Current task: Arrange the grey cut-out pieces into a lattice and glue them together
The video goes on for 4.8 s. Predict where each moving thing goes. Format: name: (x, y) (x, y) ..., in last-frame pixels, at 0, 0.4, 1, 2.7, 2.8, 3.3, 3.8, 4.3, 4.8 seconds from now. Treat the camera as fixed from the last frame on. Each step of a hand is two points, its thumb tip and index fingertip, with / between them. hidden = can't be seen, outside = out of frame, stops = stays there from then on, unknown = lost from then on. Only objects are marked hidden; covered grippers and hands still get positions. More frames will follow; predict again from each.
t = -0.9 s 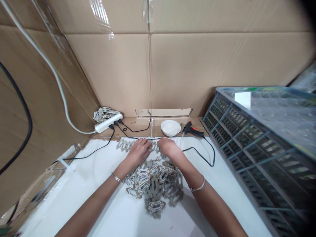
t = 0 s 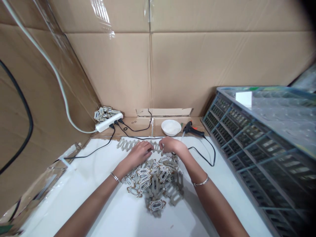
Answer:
left hand: (151, 152)/(153, 150) (150, 152)/(153, 147) (149, 150)/(150, 149) (184, 190)/(182, 194) (157, 168)/(157, 168) (121, 150)/(121, 147) (121, 153)/(123, 148) (123, 157)/(126, 147) (124, 158)/(127, 147)
right hand: (166, 152)/(162, 151) (166, 149)/(161, 148) (168, 145)/(164, 147) (164, 141)/(161, 139) (164, 141)/(162, 141) (164, 145)/(161, 149) (162, 146)/(158, 147) stops

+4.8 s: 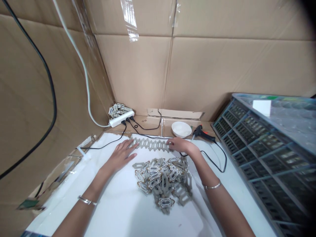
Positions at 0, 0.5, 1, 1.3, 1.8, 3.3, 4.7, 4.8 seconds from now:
grey cut-out piece: hidden hidden hidden hidden hidden (144, 167) (128, 154) (128, 153)
grey cut-out piece: hidden hidden hidden hidden hidden (160, 160) (139, 154) (136, 155)
left hand: (135, 154)/(138, 144) (135, 153)/(137, 144) (134, 152)/(135, 144) (134, 152)/(136, 143) (137, 154)/(140, 148) (152, 174)/(154, 165) (129, 158)/(129, 153) (128, 157)/(129, 155)
right hand: (171, 147)/(167, 145) (170, 147)/(166, 146) (170, 147)/(166, 146) (171, 148)/(167, 146) (171, 147)/(168, 148) (165, 165)/(157, 161) (138, 152)/(140, 148) (135, 153)/(137, 150)

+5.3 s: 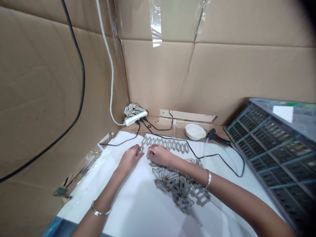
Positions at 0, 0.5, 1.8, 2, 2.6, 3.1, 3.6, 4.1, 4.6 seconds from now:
grey cut-out piece: hidden hidden hidden hidden hidden hidden (163, 166) (156, 153) (154, 151)
grey cut-out piece: hidden hidden hidden hidden hidden hidden (171, 168) (162, 157) (162, 156)
left hand: (143, 153)/(141, 153) (142, 150)/(140, 150) (169, 196)/(169, 170) (175, 195)/(173, 171) (177, 188)/(171, 180) (174, 190)/(170, 182) (164, 167)/(163, 168) (159, 160)/(158, 158) (155, 160)/(156, 157)
right hand: (151, 155)/(149, 156) (149, 162)/(145, 156) (175, 174)/(168, 166) (179, 172)/(172, 167) (178, 170)/(171, 167) (176, 171)/(170, 170) (174, 165)/(172, 165) (168, 150)/(164, 148) (166, 162)/(162, 163)

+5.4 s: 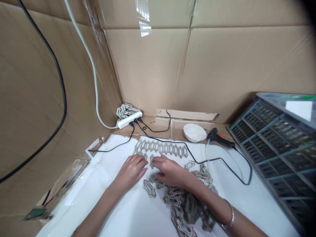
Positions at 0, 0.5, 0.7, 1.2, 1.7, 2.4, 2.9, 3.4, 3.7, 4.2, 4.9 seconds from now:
grey cut-out piece: hidden hidden hidden hidden (162, 182) (159, 160) (159, 166) (157, 161) (155, 160) hidden hidden
grey cut-out piece: (150, 188) (150, 188) (150, 188) (150, 188) (150, 188) (148, 189) (146, 184) (145, 169) (148, 165) (155, 158) (160, 159)
left hand: (146, 168)/(148, 164) (146, 168)/(148, 163) (146, 168)/(148, 162) (145, 166)/(147, 163) (153, 184)/(152, 176) (150, 196)/(147, 185) (149, 184)/(143, 185) (146, 169)/(145, 169) (145, 168)/(149, 165) (154, 165)/(158, 161) (162, 168)/(160, 165)
right hand: (158, 174)/(151, 169) (156, 178)/(148, 161) (154, 180)/(148, 160) (156, 177)/(150, 168) (166, 177)/(160, 173) (166, 160)/(163, 161) (162, 163)/(162, 167) (159, 165)/(157, 164) (157, 167)/(155, 166) (165, 153)/(161, 149) (173, 146)/(169, 144)

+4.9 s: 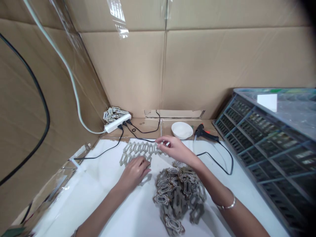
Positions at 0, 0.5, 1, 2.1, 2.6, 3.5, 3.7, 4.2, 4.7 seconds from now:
grey cut-out piece: (146, 178) (146, 178) (148, 178) (154, 161) stops
grey cut-out piece: hidden hidden hidden hidden (163, 173) (159, 168) (158, 160) (160, 162) (160, 162)
left hand: (151, 169)/(149, 166) (142, 183)/(139, 180) (149, 179)/(144, 179) (145, 171)/(141, 178) (142, 172)/(141, 169) (148, 181)/(152, 173) stops
right hand: (159, 145)/(155, 144) (158, 149)/(154, 149) (158, 178)/(151, 182) (158, 159)/(155, 161) (165, 160)/(161, 162) (160, 177)/(163, 173) (162, 172)/(160, 168) (165, 161)/(164, 161) (173, 166)/(173, 165)

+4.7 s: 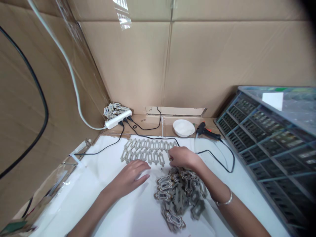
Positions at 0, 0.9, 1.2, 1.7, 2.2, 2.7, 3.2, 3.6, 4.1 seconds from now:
grey cut-out piece: hidden hidden (178, 161) (175, 158) (172, 154) (172, 158) stops
right hand: (174, 163)/(173, 162) (174, 155)/(169, 158) (183, 159)/(178, 159) (181, 160)/(177, 159) (176, 155)/(174, 156) (177, 168)/(175, 162) (173, 163)/(176, 162) (175, 159)/(177, 165) (173, 155)/(175, 160)

